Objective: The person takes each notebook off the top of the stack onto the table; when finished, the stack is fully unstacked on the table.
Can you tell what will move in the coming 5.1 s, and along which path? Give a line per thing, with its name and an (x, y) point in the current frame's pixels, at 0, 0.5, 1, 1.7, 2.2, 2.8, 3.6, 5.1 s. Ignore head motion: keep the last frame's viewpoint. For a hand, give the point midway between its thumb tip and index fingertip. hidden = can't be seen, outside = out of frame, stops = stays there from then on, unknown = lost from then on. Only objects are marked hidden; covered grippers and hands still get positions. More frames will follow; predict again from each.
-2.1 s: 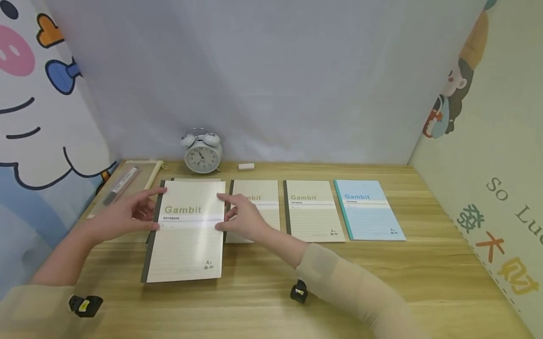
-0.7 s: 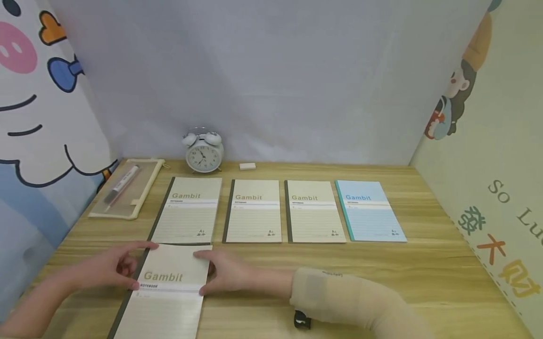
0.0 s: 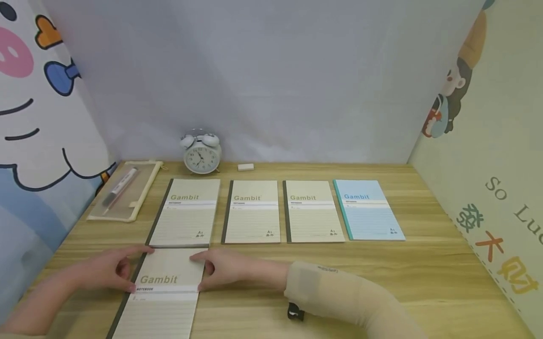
beige Gambit notebook: (186, 210) (186, 210) (186, 210) (186, 210) (184, 211) (186, 205) (195, 191) (230, 220)
left hand: (152, 262) (154, 230) (163, 205) (168, 198) (171, 203) (172, 195) (175, 178) (206, 203)
right hand: (196, 265) (203, 245) (209, 216) (208, 209) (209, 212) (212, 208) (221, 185) (253, 201)

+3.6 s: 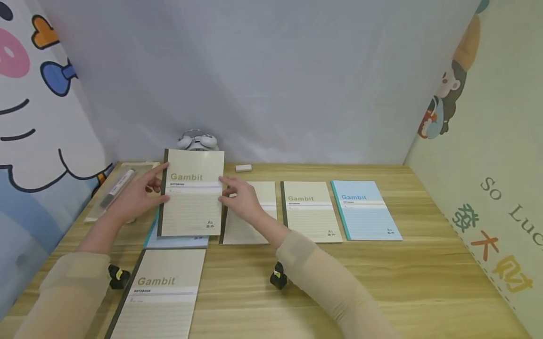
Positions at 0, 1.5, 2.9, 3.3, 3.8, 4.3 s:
beige Gambit notebook: (193, 192) (229, 221) (246, 294) stops
left hand: (173, 179) (204, 204) (223, 269) (223, 269) (206, 231) (181, 209)
right hand: (219, 186) (251, 201) (264, 268) (264, 268) (252, 244) (241, 214)

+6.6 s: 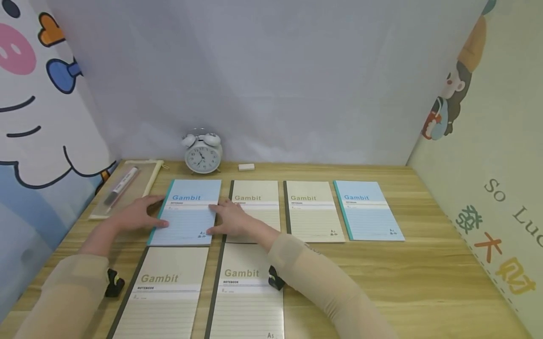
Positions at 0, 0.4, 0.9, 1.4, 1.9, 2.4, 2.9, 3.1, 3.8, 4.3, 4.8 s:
blue Gambit notebook: (187, 210) (186, 209) (188, 202) (194, 192) (207, 183) (234, 180) (259, 186) (271, 192) (316, 218) (331, 253) (331, 281)
left hand: (172, 206) (174, 203) (173, 193) (177, 181) (188, 171) (207, 168) (230, 173) (241, 177) (283, 203) (298, 231) (300, 256)
right hand: (209, 215) (211, 213) (214, 206) (220, 195) (235, 187) (257, 179) (281, 179) (290, 183) (334, 197) (342, 223) (339, 249)

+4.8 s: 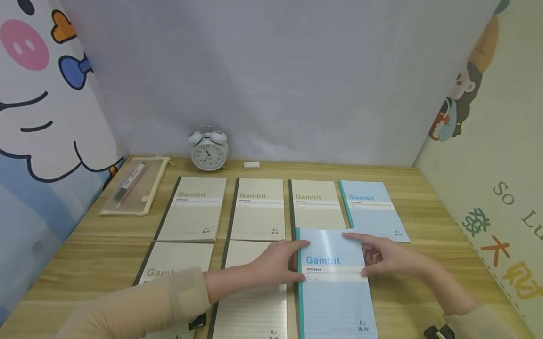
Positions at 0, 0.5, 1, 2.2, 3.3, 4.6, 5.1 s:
blue Gambit notebook: (334, 281) (332, 292) stops
left hand: (303, 255) (301, 266) (301, 267) (231, 197) (182, 194) (181, 202) (180, 195)
right hand: (343, 249) (340, 260) (339, 260) (287, 201) (229, 196) (214, 213) (216, 208)

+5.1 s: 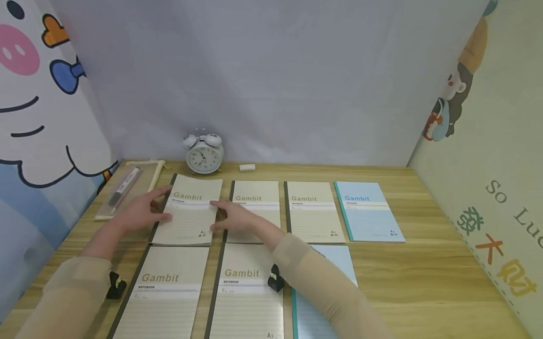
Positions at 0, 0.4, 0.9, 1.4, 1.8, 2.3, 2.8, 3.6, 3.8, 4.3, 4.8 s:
beige Gambit notebook: (188, 208) (190, 203) (196, 190) (204, 181) (216, 171) (240, 162) (265, 158) (321, 180) (335, 189) (370, 214) (389, 244)
left hand: (175, 198) (173, 192) (181, 179) (189, 169) (199, 161) (214, 153) (236, 146) (286, 166) (298, 175) (329, 194) (346, 220)
right hand: (211, 211) (213, 208) (216, 199) (225, 189) (239, 178) (263, 164) (288, 155) (341, 168) (354, 177) (383, 197) (397, 218)

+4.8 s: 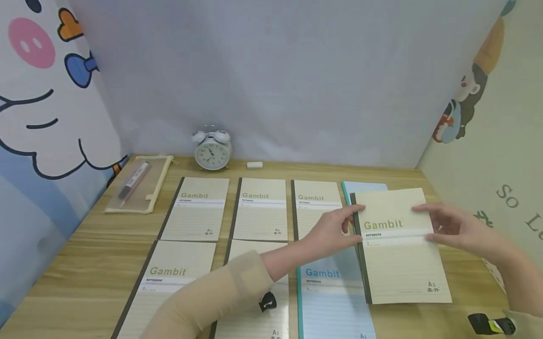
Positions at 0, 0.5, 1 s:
beige Gambit notebook: (398, 245) (407, 269) (409, 288)
left hand: (355, 220) (368, 242) (366, 259)
right hand: (406, 220) (411, 236) (408, 253)

